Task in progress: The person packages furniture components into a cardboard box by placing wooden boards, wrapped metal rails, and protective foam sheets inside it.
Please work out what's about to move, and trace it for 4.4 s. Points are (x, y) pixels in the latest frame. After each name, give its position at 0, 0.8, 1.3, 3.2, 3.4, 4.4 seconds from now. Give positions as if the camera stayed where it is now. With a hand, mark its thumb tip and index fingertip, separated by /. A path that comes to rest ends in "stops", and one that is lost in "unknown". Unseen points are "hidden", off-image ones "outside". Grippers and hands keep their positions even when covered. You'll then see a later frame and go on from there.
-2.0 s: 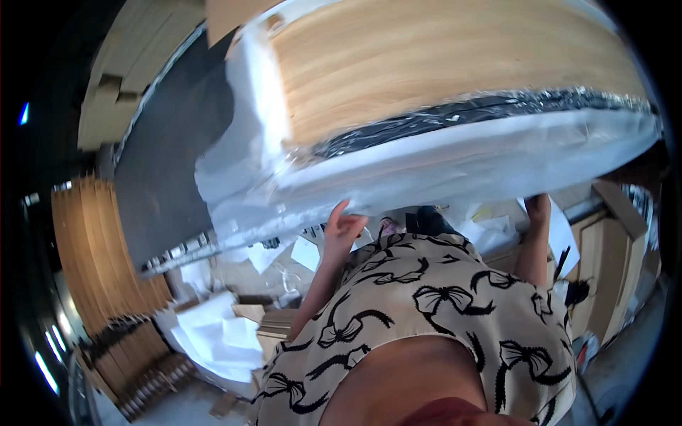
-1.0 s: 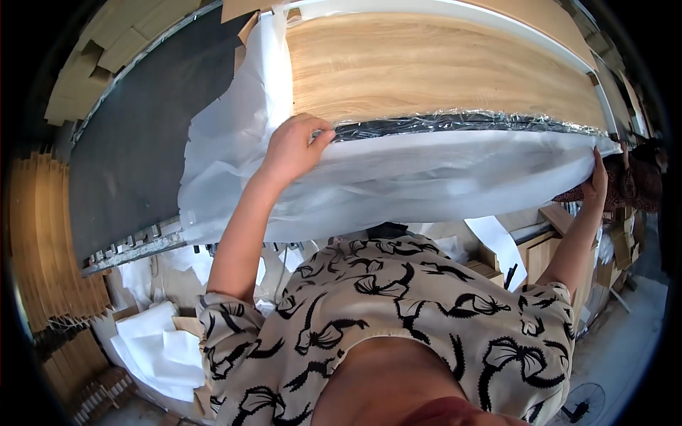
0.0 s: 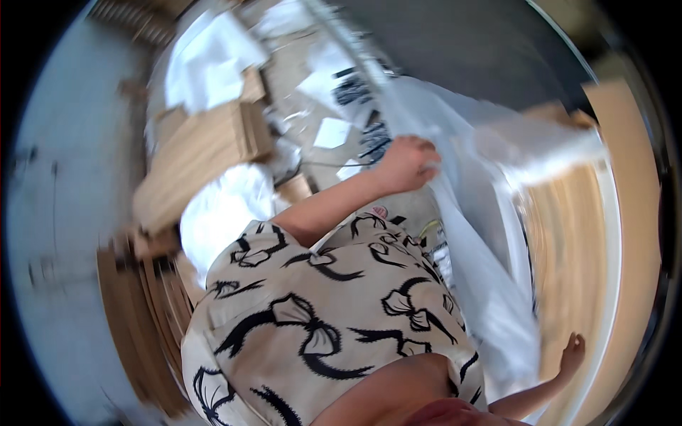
translucent white foam wrapping sheet: (474, 234) (427, 141) stops
large white foam sheet: (208, 53) (208, 53) (208, 53) (195, 75) (197, 83) (202, 88)
left hand: (434, 174)/(436, 164) (265, 204)/(263, 205) (233, 149)/(234, 155) (204, 33)/(198, 37) (198, 41)/(191, 49) (192, 46)/(190, 47)
right hand: (572, 337)/(575, 340) (438, 79)/(446, 76) outside (199, 41)/(202, 46) (221, 35)/(224, 36) (223, 39)/(220, 37)

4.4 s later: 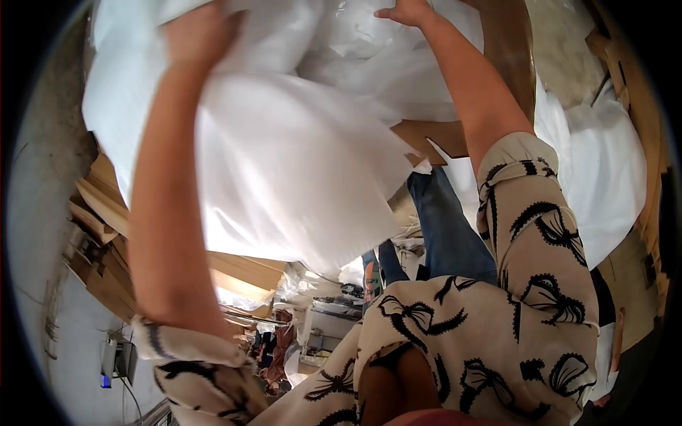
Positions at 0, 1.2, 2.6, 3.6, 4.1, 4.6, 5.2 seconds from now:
large white foam sheet: (234, 122) (207, 98) (207, 98) hidden hidden hidden hidden
small white packet: hidden hidden (298, 346) (286, 332) (291, 343) (299, 356) (314, 372)
left hand: outside (362, 28)/outside (303, 351)/(297, 342) (333, 348)/(335, 346) (342, 352)/(346, 353) (351, 352)/(355, 353) (350, 351)/(356, 353)
right hand: (413, 2)/outside (447, 139)/(444, 133) (301, 345)/(289, 344) (287, 334)/(284, 330) (292, 343)/(291, 341) (302, 356)/(301, 353) (312, 372)/(316, 371)

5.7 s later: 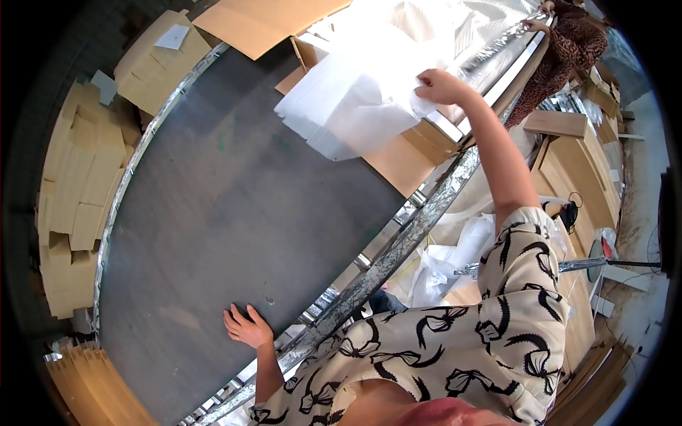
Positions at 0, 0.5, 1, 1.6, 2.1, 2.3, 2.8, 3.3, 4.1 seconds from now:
small white packet: (422, 98) (456, 104) hidden hidden hidden hidden hidden hidden hidden
right hand: (418, 91)/(422, 79) (459, 103)/(462, 93) (459, 107)/(458, 102) (469, 144)/(471, 134) (407, 355)/(410, 346) (406, 369)/(411, 361) (401, 365)/(406, 357) (405, 364)/(409, 359) (393, 355)/(394, 351)

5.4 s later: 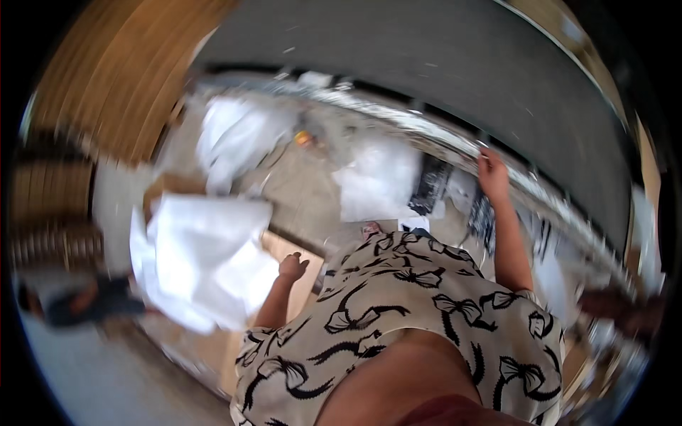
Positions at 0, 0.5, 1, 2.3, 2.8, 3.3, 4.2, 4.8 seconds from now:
left hand: (309, 262)/(300, 256) (353, 302)/(355, 308) (315, 278)/(319, 286) (190, 214)/(194, 221) (187, 213)/(192, 221) (153, 167)/(156, 171) unknown
right hand: (479, 159)/(479, 152) (379, 88)/(376, 79) (387, 51)/(396, 43) (307, 39)/(312, 28) (243, 35)/(247, 26) (238, 47)/(242, 39) (160, 72)/(159, 64) (150, 97)/(152, 92)

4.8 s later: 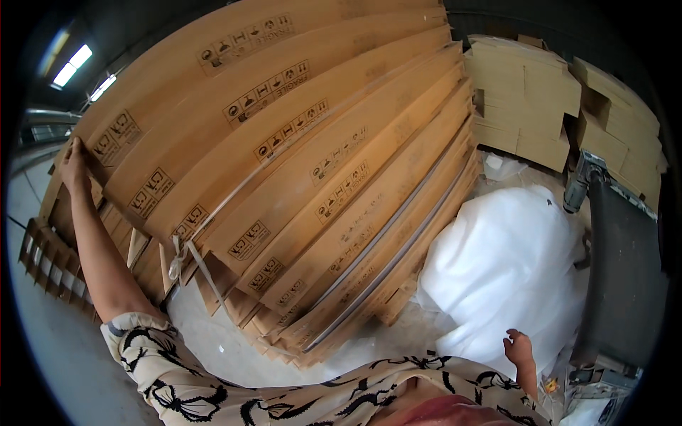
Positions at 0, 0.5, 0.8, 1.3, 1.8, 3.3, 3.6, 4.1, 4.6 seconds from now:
long printed cardboard box with white lining: (240, 48) (249, 72) (261, 101) (315, 223) (612, 275) hidden hidden hidden hidden
right hand: (506, 341)/(509, 332) (455, 287)/(457, 286) (331, 177)/(319, 174) (367, 152)/(334, 147) (586, 224)/(577, 208) outside unknown

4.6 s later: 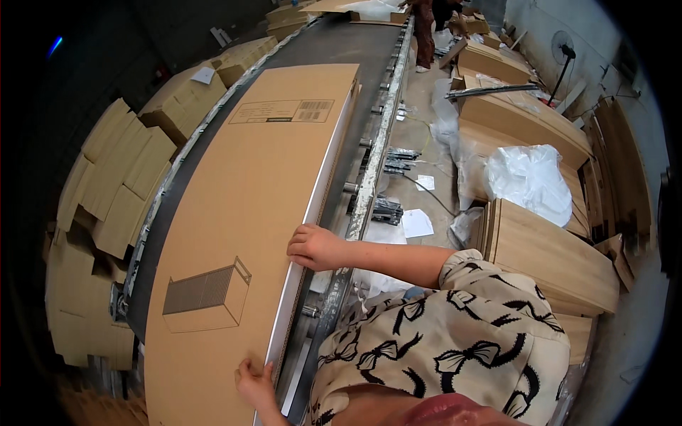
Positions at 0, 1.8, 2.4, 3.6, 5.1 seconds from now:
long printed cardboard box with white lining: (245, 208) (236, 213) (249, 221) (344, 182) (344, 182)
light wooden board: (570, 335) (570, 335) (570, 335) (570, 335) (482, 326)
left hand: (268, 367)/(248, 362) (167, 257)/(159, 255) (270, 353)/(267, 365) (409, 290)/(408, 284) (459, 301)/(445, 293)
right hand: (295, 259)/(295, 253) (310, 231)/(309, 227) (301, 210)/(302, 204) (454, 335)/(453, 339) (433, 381)/(418, 381)

